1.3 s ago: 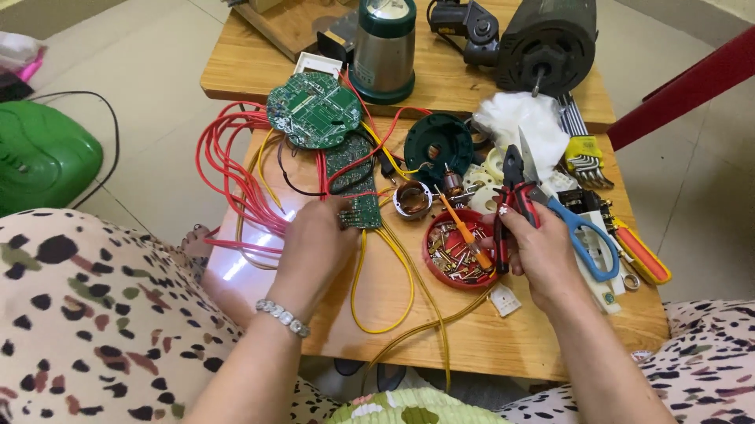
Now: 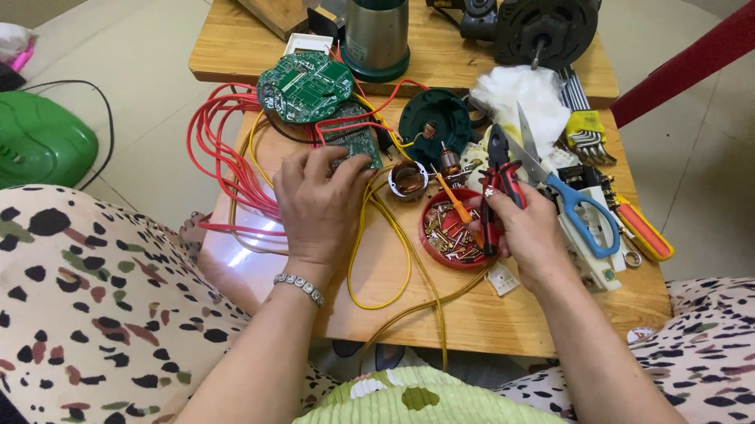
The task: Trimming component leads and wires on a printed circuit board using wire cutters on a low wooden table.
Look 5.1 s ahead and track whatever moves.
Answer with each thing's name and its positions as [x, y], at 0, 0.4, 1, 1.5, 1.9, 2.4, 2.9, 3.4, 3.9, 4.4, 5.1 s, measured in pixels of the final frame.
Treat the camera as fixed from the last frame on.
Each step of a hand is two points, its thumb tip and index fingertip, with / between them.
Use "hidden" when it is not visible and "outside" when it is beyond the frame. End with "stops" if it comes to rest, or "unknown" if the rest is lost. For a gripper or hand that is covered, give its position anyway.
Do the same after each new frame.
red and black wire cutters: [499, 179] [497, 181] [493, 181] [492, 181] [491, 181] [488, 180] [487, 184] [481, 184] [483, 182] [480, 180] [489, 179]
rectangular green circuit board: [352, 139] [361, 134] [348, 141] [348, 141] [333, 141] [332, 155] [328, 135] [320, 128] [298, 146] [275, 106] [367, 123]
black cable with plug: [354, 118] [354, 118] [354, 118] [354, 118] [354, 118] [354, 118] [354, 118] [378, 160] [387, 171] [385, 149] [358, 160]
coiled red wire: [230, 159] [232, 155] [224, 157] [230, 162] [230, 162] [230, 162] [220, 142] [300, 187] [231, 164] stops
left hand: [376, 168]/[368, 160] [388, 158]/[381, 142] [370, 172]/[324, 140] [402, 228]/[386, 160] [357, 182]/[365, 181] [355, 197]/[316, 171] [337, 154]/[319, 146] [297, 100]/[269, 140] [207, 107]/[225, 123] [159, 115]/[188, 141] [324, 158]/[329, 160]
right hand: [491, 194]/[486, 189] [489, 196]/[486, 195] [485, 195]/[483, 195] [484, 198]/[482, 196] [484, 194]/[482, 193] [482, 197]/[479, 194] [473, 196]/[470, 200] [476, 201]/[469, 200] [479, 198]/[472, 196] [473, 199]/[469, 195] [481, 196]/[476, 193]

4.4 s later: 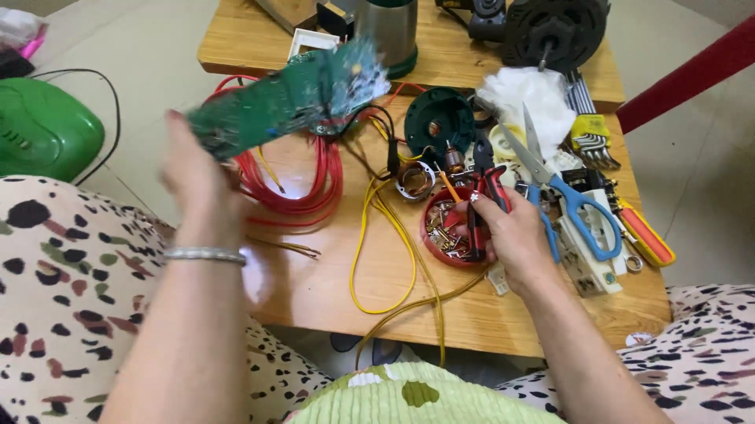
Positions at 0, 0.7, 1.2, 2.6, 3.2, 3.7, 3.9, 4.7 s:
red and black wire cutters: [485, 181] [494, 180] [492, 180] [486, 180] [488, 179] [491, 177] [489, 173] [543, 212]
rectangular green circuit board: [283, 101] [374, 121] [295, 113] [301, 82] [304, 89] stops
black cable with plug: [390, 147] [364, 158] [378, 178] [347, 201] [362, 206] [373, 213] [386, 222] [383, 223]
left hand: [168, 106]/[196, 133] [329, 155]/[334, 157] [229, 95]/[250, 123] [280, 135]/[288, 146] [346, 126]/[354, 114] [391, 149]/[375, 103] [396, 184]/[396, 160] [379, 173]/[380, 140]
right hand: [477, 200]/[474, 196] [485, 197]/[481, 194] [483, 198]/[478, 194] [477, 200]/[473, 195] [479, 199]/[475, 194] [482, 197]/[478, 192] [481, 193]/[475, 189] [542, 230]/[553, 238]

